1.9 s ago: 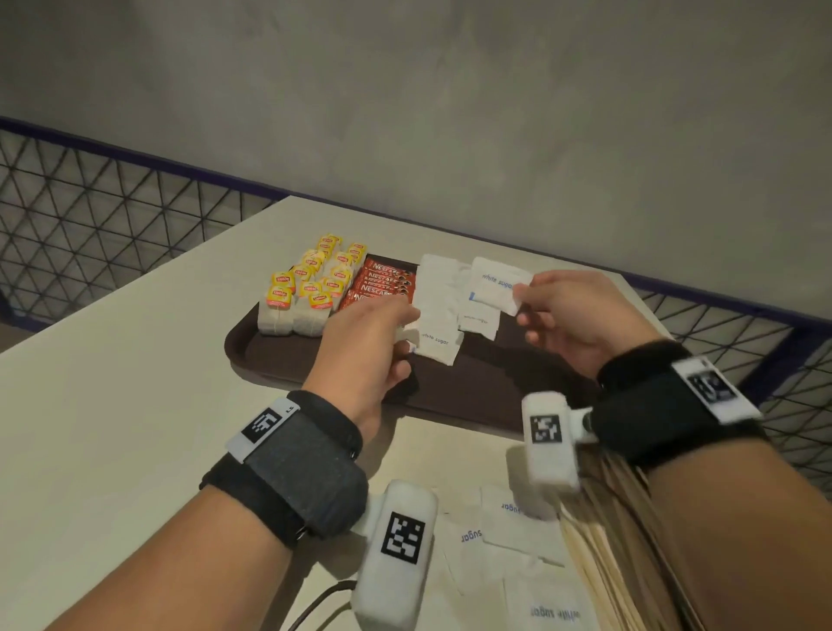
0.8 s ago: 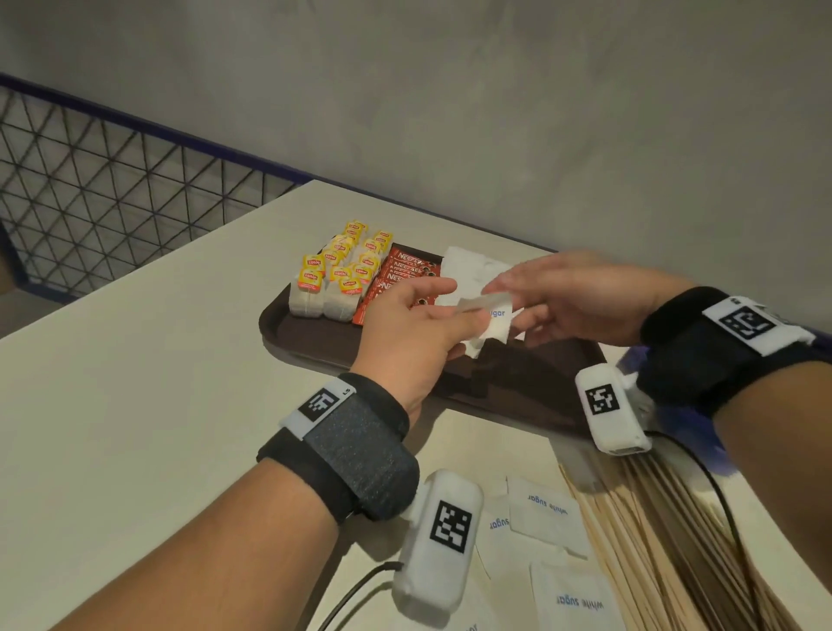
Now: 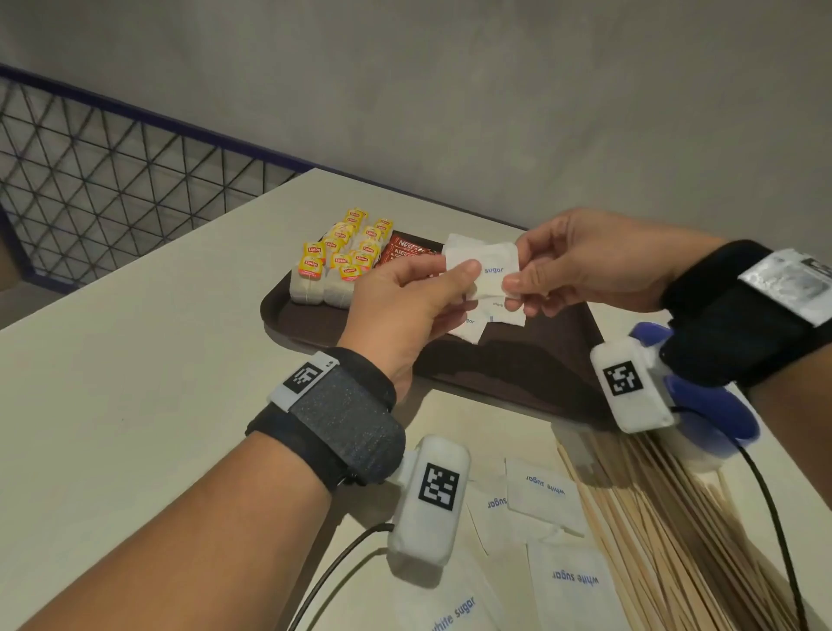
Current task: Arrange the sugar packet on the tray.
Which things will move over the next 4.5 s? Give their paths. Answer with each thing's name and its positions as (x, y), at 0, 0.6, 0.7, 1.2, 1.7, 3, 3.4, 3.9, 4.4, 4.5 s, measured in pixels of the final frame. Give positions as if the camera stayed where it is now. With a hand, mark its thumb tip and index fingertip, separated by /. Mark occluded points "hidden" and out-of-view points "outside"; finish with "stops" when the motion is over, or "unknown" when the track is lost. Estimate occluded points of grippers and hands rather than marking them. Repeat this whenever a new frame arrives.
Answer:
white sugar packet: (484, 268) (532, 272) (534, 296) (512, 324) stops
bunch of white sugar packets: (533, 533) (533, 533) (533, 533) (533, 533) (533, 533) (487, 537) (494, 531) (500, 525) (523, 393) (535, 360)
left hand: (470, 266)/(454, 261) (442, 267)/(440, 262) (442, 267)/(442, 263) (437, 269)/(439, 264) (439, 270)/(438, 266) (482, 615)/(475, 480) (488, 599)/(509, 472) (543, 592)/(532, 496) (568, 442)/(561, 383) (566, 395)/(558, 342)
right hand: (512, 289)/(510, 291) (544, 292)/(548, 298) (544, 317)/(547, 320) (502, 327)/(525, 322) (497, 316)/(520, 318) (510, 575)/(536, 527) (505, 590)/(520, 510) (522, 561)/(532, 515) (555, 396)/(557, 388) (586, 369)/(579, 364)

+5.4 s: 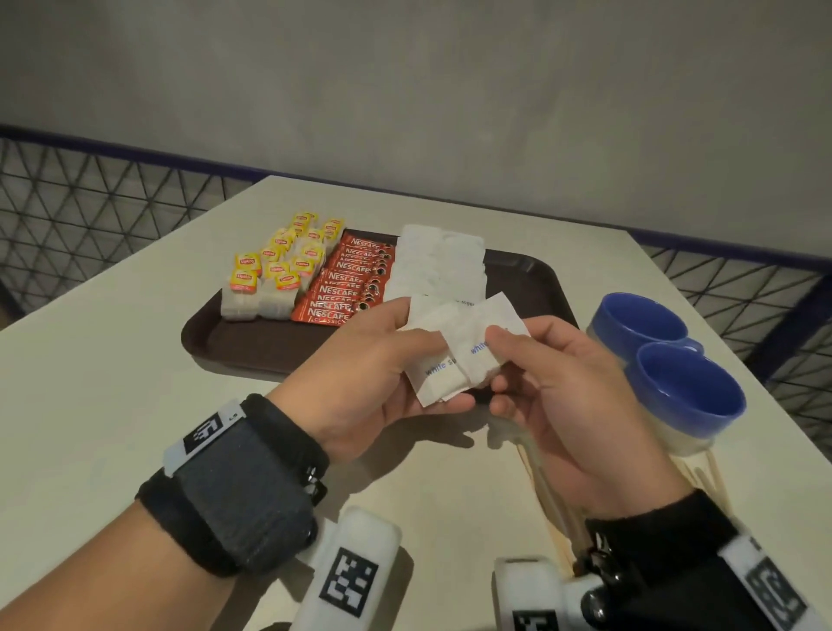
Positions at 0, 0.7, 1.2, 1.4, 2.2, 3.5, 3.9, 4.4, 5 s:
bunch of white sugar packets: (452, 349) (433, 340) (429, 343) (425, 340) (353, 296) (383, 296) (369, 305) (383, 320) (365, 303)
white sugar packet: (486, 333) (479, 323) (471, 317) (452, 337) (502, 260) hidden hidden hidden (456, 313)
white sugar packet: hidden hidden hidden hidden hidden (399, 292) (441, 284) (405, 314) (456, 259)
left hand: (447, 341)/(469, 314) (446, 326)/(458, 297) (465, 313)/(472, 296) (450, 337)/(450, 300) (341, 288)/(340, 262) (384, 302)/(380, 262) (370, 308)/(371, 271) (395, 284)/(400, 279) (364, 291)/(359, 271)
right hand: (488, 337)/(485, 345) (503, 327)/(493, 324) (463, 352)/(456, 347) (478, 352)/(467, 330) (511, 275)/(511, 274) (407, 265)/(424, 290) (479, 285)/(470, 273) (449, 332)/(424, 311) (490, 282)/(491, 263)

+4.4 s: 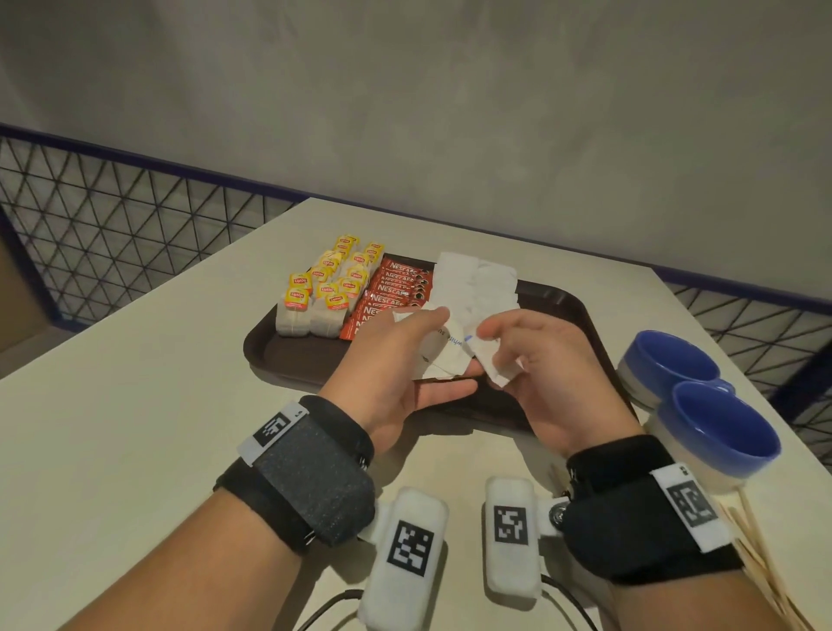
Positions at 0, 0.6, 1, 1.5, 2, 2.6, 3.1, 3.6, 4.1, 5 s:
bunch of white sugar packets: (433, 345) (416, 328) (409, 321) (416, 323) (419, 320) (398, 312) (402, 318) stops
white sugar packet: (486, 346) (521, 297) (496, 351) (480, 349) (487, 350) (487, 350) (487, 350) hidden hidden hidden
white sugar packet: hidden hidden hidden hidden hidden (439, 312) (435, 319) (514, 369) (505, 353) (502, 351)
left hand: (451, 313)/(453, 307) (420, 317)/(414, 298) (409, 310)/(398, 289) (411, 313)/(408, 288) (427, 331)/(415, 292) (419, 307)/(403, 281) (409, 315)/(399, 285) (401, 317)/(391, 285) (401, 316)/(396, 289) (416, 308)/(400, 284)
right hand: (497, 360)/(476, 339) (535, 315)/(534, 297) (521, 354)/(520, 344) (495, 363)/(499, 340) (496, 323)/(517, 308) (443, 316)/(443, 279) (432, 318)/(446, 320) (525, 349)/(518, 352) (489, 358)/(497, 328) (501, 365)/(501, 331)

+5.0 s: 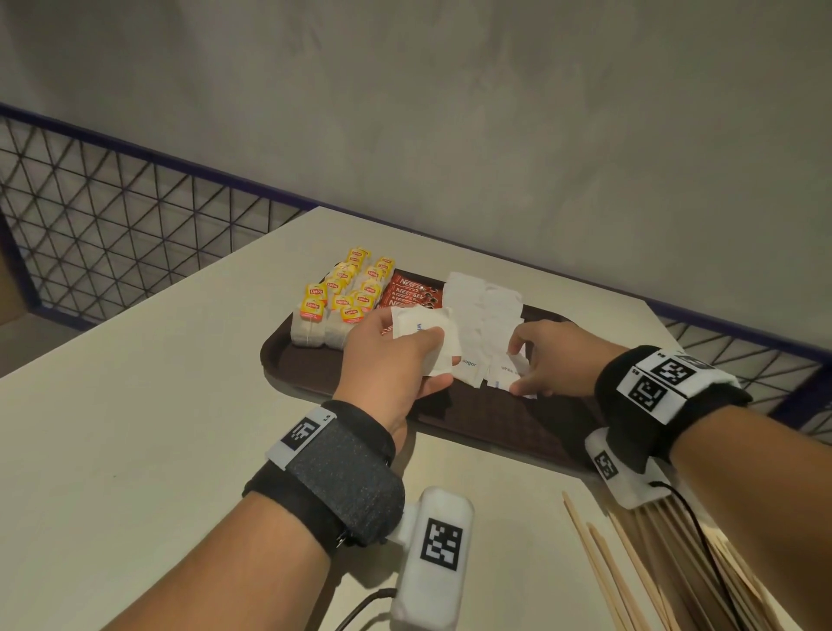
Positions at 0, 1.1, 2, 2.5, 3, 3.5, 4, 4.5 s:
bunch of white sugar packets: (428, 337) (426, 323) (415, 311) (420, 314) (421, 317) (429, 325) (437, 331) (411, 309)
white sugar packet: hidden (453, 329) (500, 347) (523, 389) (508, 377) (504, 372) (508, 378) (508, 378)
left hand: (438, 330)/(422, 305) (460, 339)/(415, 296) (409, 319)/(392, 289) (415, 322)/(399, 290) (416, 324)/(401, 292) (421, 332)/(409, 301) (436, 342)/(424, 305) (402, 313)/(394, 288)
right hand: (508, 389)/(509, 355) (451, 323)/(457, 323) (513, 340)/(507, 334) (533, 389)/(532, 372) (508, 391)/(517, 347) (502, 389)/(513, 349) (501, 327)/(517, 308) (469, 302)/(466, 274)

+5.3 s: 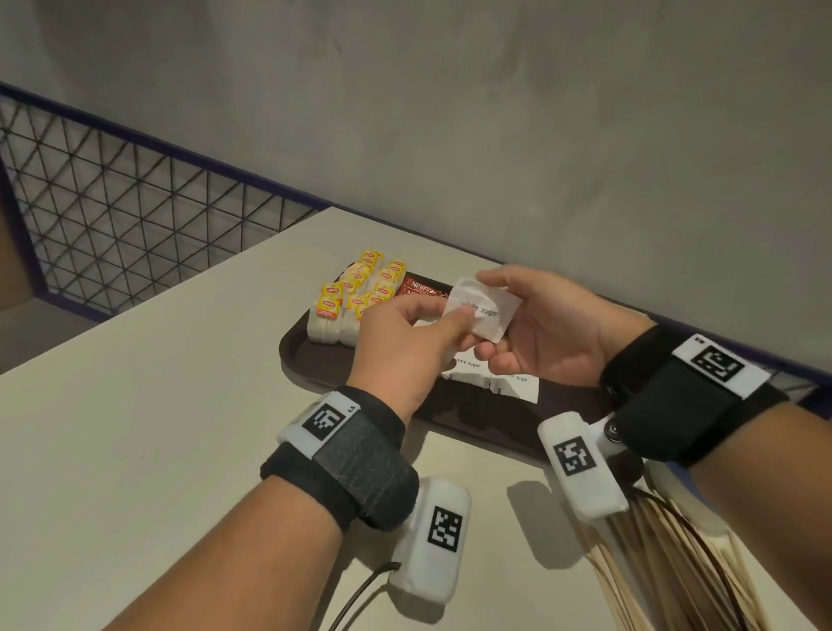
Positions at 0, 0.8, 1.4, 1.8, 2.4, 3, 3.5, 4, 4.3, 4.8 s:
white sugar packet: (482, 308) (468, 378) (463, 369) (465, 365) (469, 370) stops
white sugar packet: hidden (403, 305) (409, 309) (407, 315) (453, 324) (491, 334) (483, 303) (506, 358) (519, 392) (513, 387)
left hand: (473, 305)/(465, 306) (380, 295)/(394, 273) (390, 300)/(398, 275) (396, 324)/(403, 280) (466, 342)/(439, 289) (481, 341)/(478, 316) (456, 299)/(473, 307) (487, 335)/(473, 320) (457, 320)/(452, 311) (453, 321)/(453, 311)
right hand: (473, 288)/(445, 322) (461, 383)/(481, 371) (459, 375)/(474, 349) (461, 372)/(476, 345) (468, 274)/(474, 285) (501, 327)/(491, 311) (496, 312)/(493, 301) (512, 364)/(514, 338) (525, 394)/(525, 379) (523, 371)/(525, 360)

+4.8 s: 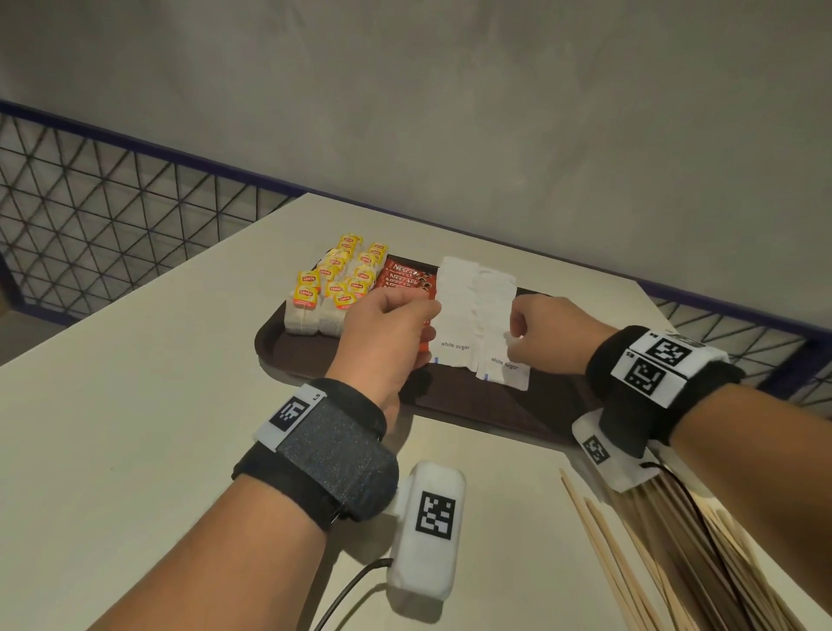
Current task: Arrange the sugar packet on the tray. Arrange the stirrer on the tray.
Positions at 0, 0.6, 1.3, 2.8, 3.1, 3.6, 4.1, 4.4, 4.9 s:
bundle of wooden stirrers: (676, 553) (676, 553) (676, 553) (510, 492) (497, 488) (491, 475) (491, 481) (495, 495) (493, 416)
left hand: (434, 301)/(433, 291) (433, 299)/(432, 289) (525, 268)/(517, 260) (528, 622)/(540, 593) (516, 607)/(530, 591) (506, 594)/(512, 572) (554, 626)/(494, 592) outside/(502, 620) (521, 551)/(490, 462)
right hand: (512, 347)/(513, 336) (486, 370)/(501, 368) (633, 422)/(679, 441) outside/(590, 595) (597, 630)/(588, 582) (562, 604)/(571, 581) (552, 614)/(557, 589) outside/(542, 603) (527, 604)/(555, 584)

